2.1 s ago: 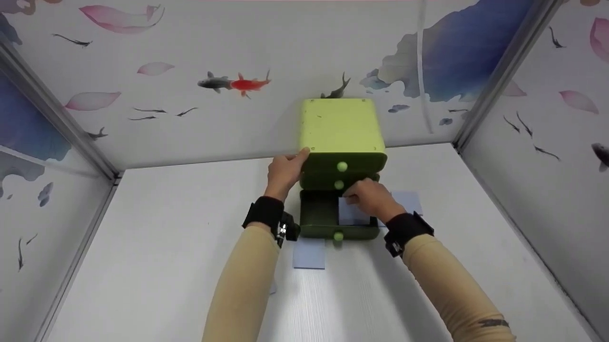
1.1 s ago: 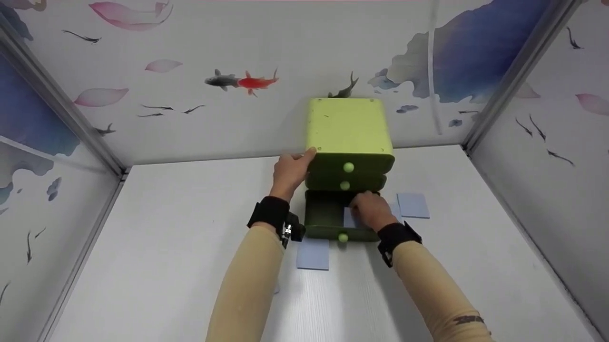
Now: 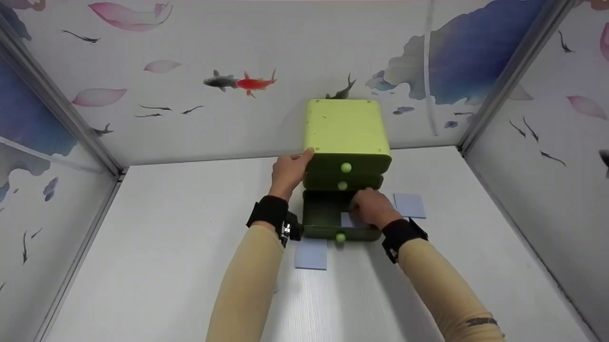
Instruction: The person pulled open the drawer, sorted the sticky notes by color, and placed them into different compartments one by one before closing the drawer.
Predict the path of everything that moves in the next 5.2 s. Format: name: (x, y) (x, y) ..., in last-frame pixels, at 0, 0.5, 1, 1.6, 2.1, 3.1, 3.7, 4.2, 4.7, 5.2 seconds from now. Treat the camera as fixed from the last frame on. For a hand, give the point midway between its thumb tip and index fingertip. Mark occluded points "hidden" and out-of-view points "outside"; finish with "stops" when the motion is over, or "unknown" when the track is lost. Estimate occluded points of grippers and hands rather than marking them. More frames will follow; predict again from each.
light purple sticky note pad: (390, 215) (390, 215) (390, 215) (390, 215) (386, 217) (385, 216) (391, 221) (395, 219) (396, 210) (380, 207)
right hand: (357, 211) (375, 206) (398, 207) (392, 212) (384, 218) (387, 217) (392, 209) (394, 202) (396, 193) (379, 195)

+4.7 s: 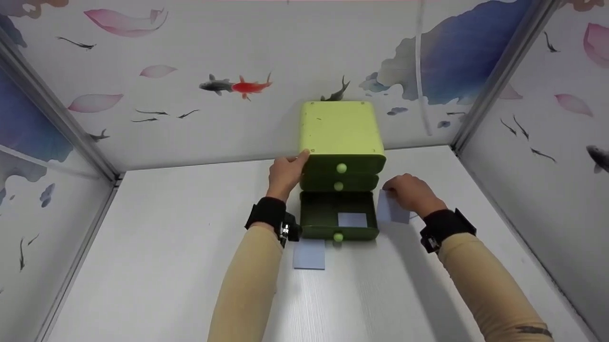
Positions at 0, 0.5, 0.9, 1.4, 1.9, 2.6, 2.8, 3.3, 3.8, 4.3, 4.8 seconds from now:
light purple sticky note pad: (392, 208) (376, 205) (361, 209) (352, 215) (349, 218) (347, 219) (347, 219) (353, 218) stops
right hand: (391, 192) (375, 194) (361, 199) (351, 206) (350, 211) (354, 214) (355, 214) (354, 206) (379, 200) (411, 201) (415, 210)

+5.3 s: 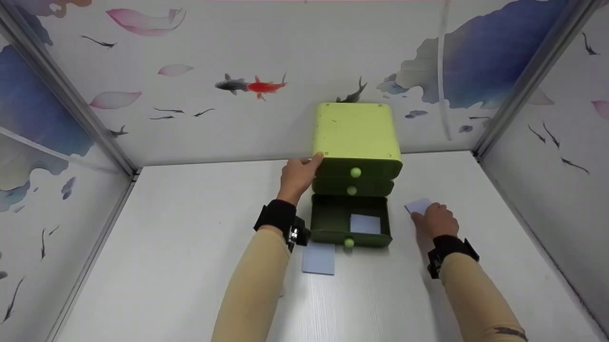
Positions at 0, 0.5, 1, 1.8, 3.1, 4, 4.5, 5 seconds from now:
light purple sticky note pad: (420, 210) (421, 212) (423, 216) (424, 222) (419, 218) (394, 215) (377, 216) (366, 219)
right hand: (427, 215) (428, 219) (429, 224) (439, 216) (427, 204) (400, 199) (382, 200) (369, 205)

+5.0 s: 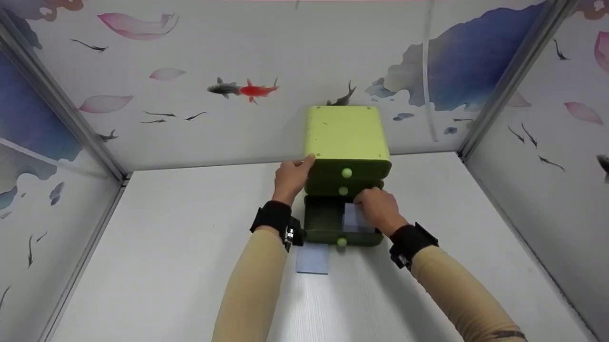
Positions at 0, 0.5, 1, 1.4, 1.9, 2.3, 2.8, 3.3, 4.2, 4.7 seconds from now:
left hand: (314, 162) (314, 161) (314, 162) (314, 162) (315, 162) (315, 160) (305, 175) (302, 237) (315, 266) (320, 265)
right hand: (360, 204) (360, 211) (364, 218) (363, 216) (373, 210) (381, 205) (399, 184) (401, 167) (390, 167) (388, 165)

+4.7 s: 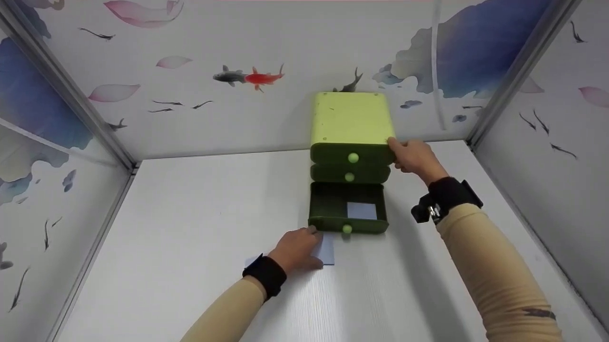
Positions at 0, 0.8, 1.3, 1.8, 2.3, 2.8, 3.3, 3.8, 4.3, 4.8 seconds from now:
light blue sticky note pad: (322, 250) (320, 255) (319, 256) (314, 260) (308, 251) (316, 228) (326, 202) (332, 197) (334, 209) (335, 210)
left hand: (325, 251) (328, 254) (325, 249) (324, 243) (322, 233) (328, 209) (334, 187) (339, 185) (340, 200) (338, 204)

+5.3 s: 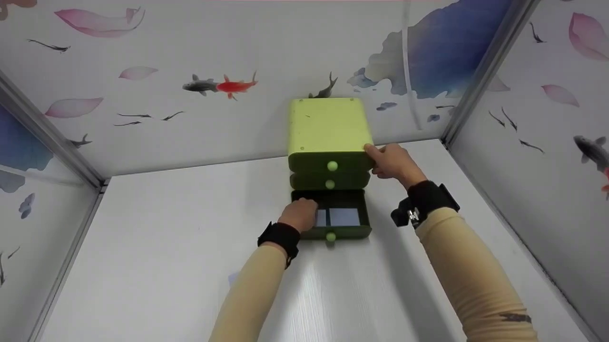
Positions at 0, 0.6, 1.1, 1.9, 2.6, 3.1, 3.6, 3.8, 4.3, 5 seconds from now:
light blue sticky note pad: (234, 278) (234, 278) (234, 278) (239, 302) (238, 302) (239, 307) (240, 304) (242, 299) (248, 289) (269, 274)
left hand: (318, 214) (311, 207) (283, 221) (261, 275) (260, 278) (261, 279) (261, 273) (264, 268) (273, 253) (291, 228)

